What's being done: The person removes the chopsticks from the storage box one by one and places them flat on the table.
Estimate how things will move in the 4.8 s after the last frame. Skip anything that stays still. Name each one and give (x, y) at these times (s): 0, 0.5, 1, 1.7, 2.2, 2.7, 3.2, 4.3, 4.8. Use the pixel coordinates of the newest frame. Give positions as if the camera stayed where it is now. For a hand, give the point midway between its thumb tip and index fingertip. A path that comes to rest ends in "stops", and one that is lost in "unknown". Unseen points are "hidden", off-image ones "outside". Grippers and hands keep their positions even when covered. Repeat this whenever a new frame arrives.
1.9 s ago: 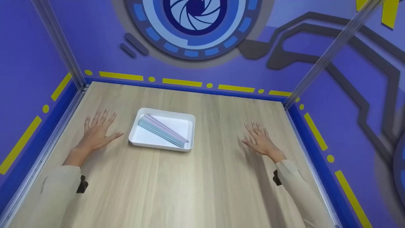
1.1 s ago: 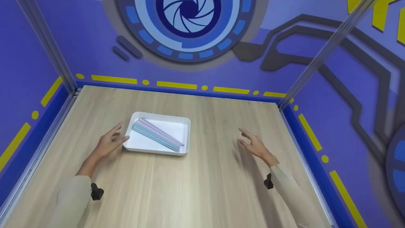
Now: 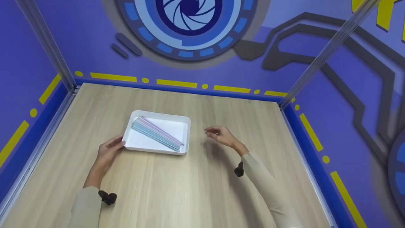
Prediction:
pale pink chopstick: hidden hidden hidden hidden (162, 129) (162, 128) (161, 127) (175, 122) (185, 122)
right hand: (208, 135) (186, 127) (172, 130) (166, 133) (168, 133) (164, 132) (164, 129) (177, 120) (188, 120)

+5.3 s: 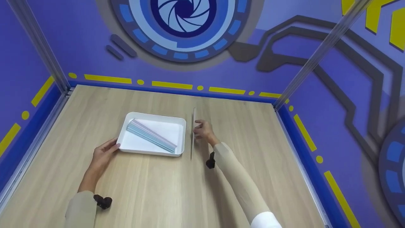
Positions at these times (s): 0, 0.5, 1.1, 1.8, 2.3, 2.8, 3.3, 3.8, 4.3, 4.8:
white rectangular tray: (152, 134) (152, 134) (152, 134) (159, 146) stops
pale pink chopstick: (194, 132) (197, 137) (199, 140) stops
left hand: (122, 143) (122, 143) (123, 143) (128, 152) stops
right hand: (197, 129) (199, 136) (202, 137) (206, 136) (198, 127) (170, 135) (162, 142) (166, 142) (165, 138) (167, 133)

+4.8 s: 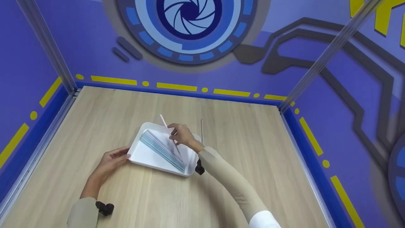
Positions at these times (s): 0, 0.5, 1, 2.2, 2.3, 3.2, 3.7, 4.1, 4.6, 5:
pink chopstick: (171, 136) (177, 134) (191, 134) (210, 143) stops
right hand: (172, 135) (180, 132) (192, 131) (212, 139) (211, 139) (210, 138) (208, 134) (195, 131) (176, 139) (171, 143)

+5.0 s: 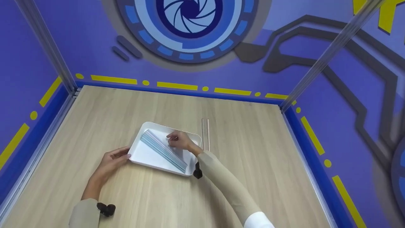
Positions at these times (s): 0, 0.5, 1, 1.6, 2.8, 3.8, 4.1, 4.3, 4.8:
light blue chopstick: hidden hidden (166, 146) (169, 143) (182, 138) (212, 137) (216, 140) stops
right hand: (171, 142) (169, 145) (168, 146) (170, 143) (185, 135) (214, 134) (218, 137) stops

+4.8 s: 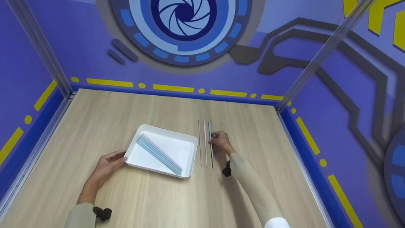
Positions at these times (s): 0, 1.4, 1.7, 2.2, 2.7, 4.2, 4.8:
right hand: (212, 140) (212, 139) (209, 133) (189, 131) (171, 142) (164, 147) (166, 144)

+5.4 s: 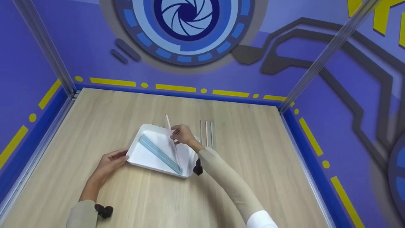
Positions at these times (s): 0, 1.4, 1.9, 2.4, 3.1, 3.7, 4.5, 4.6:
pink chopstick: (173, 139) (191, 138) (206, 137) (215, 142) stops
right hand: (173, 136) (193, 134) (208, 134) (218, 138) (219, 140) (219, 140) (192, 134) (187, 137)

